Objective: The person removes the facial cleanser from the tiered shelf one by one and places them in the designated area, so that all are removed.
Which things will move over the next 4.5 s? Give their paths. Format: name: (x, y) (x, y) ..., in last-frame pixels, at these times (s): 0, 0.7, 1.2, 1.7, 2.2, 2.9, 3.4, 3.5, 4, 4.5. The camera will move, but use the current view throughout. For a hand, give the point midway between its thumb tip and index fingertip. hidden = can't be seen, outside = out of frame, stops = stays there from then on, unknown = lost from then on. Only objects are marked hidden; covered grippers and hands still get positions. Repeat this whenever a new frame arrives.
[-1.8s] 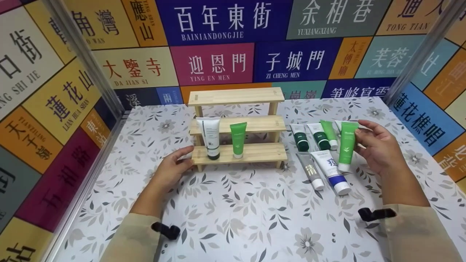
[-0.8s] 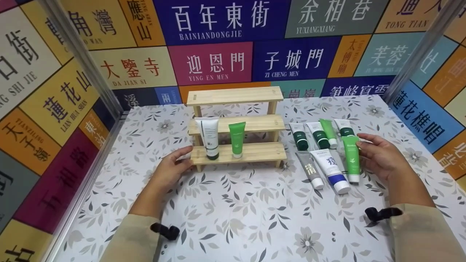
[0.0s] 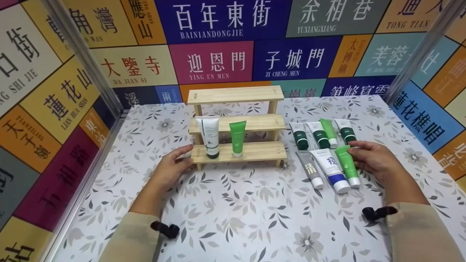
right hand: (350, 143) (351, 144) (353, 145) (351, 142) (328, 134) (285, 131) (269, 125) (266, 124) (256, 120) (250, 125)

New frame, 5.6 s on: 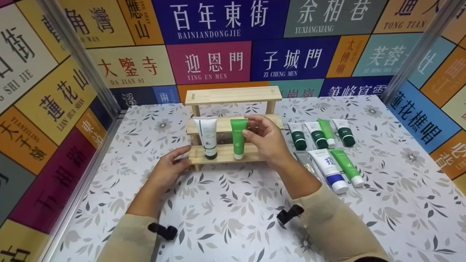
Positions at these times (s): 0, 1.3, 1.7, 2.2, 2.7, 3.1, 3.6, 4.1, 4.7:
light green cleanser tube: (239, 138) (323, 137) (353, 138) (368, 147) (368, 158) (366, 164) (363, 166) stops
right hand: (249, 122) (340, 117) (370, 118) (382, 128) (375, 138) (370, 142) (363, 145) (367, 145) (363, 142)

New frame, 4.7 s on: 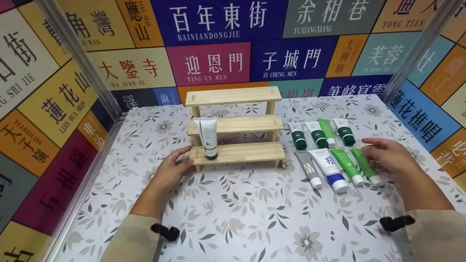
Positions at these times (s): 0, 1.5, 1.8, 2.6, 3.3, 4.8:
white tube with dark green cap: (209, 138) (209, 138) (209, 138) (209, 138) (209, 138) (237, 137)
right hand: (363, 141) (284, 128) (268, 128) (236, 128) (225, 122) (249, 118)

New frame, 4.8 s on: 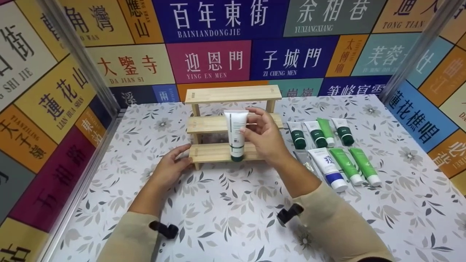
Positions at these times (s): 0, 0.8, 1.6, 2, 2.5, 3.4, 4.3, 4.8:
white tube with dark green cap: (237, 135) (298, 136) (354, 133) (376, 139) (383, 149) (377, 154) stops
right hand: (249, 117) (313, 116) (372, 112) (388, 116) (390, 124) (383, 132) (387, 130) (372, 118)

